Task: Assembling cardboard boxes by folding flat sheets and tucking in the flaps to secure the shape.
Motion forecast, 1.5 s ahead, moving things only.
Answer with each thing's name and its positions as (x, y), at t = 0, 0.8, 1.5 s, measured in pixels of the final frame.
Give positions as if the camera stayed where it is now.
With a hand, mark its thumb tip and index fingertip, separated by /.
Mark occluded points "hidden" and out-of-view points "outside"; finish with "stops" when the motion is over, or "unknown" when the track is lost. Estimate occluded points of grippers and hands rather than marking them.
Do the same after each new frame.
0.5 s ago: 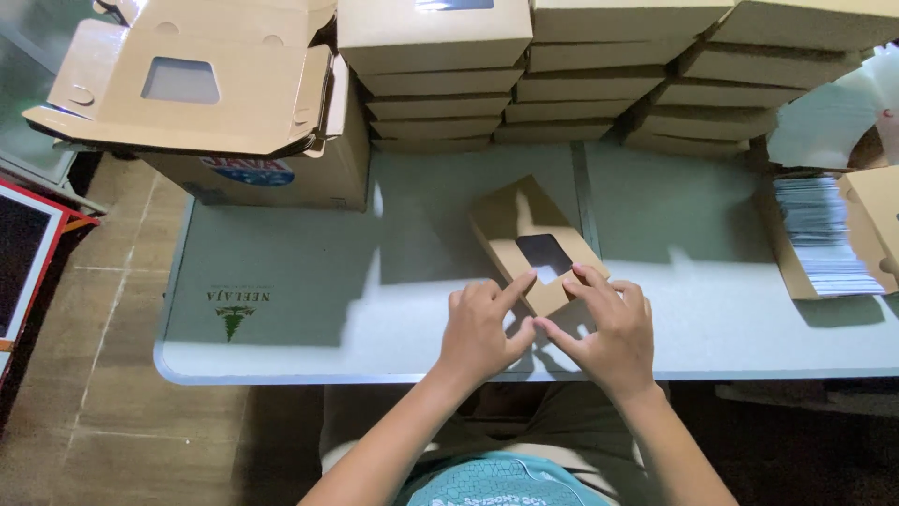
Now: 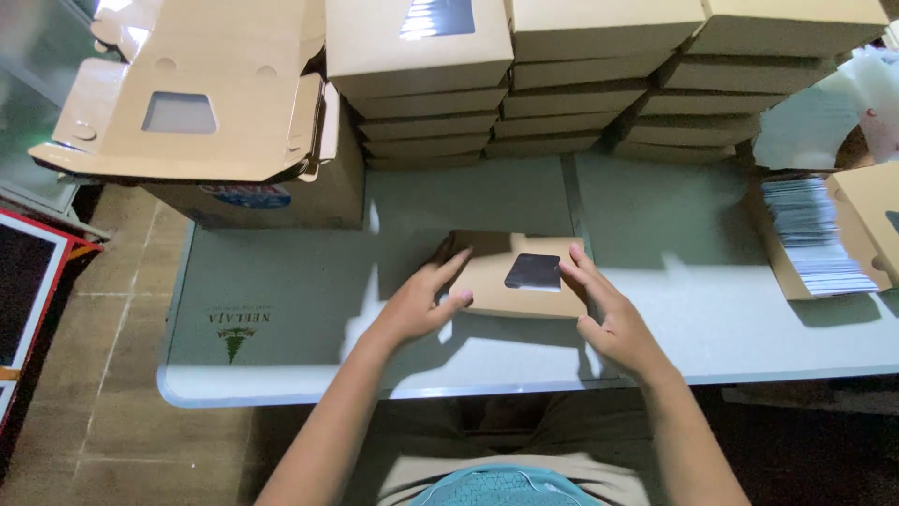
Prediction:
left hand: (472, 296)/(466, 244) (482, 333)/(459, 244) (477, 337)/(460, 246)
right hand: (584, 321)/(560, 264) (548, 291)/(582, 251) (544, 295)/(562, 254)

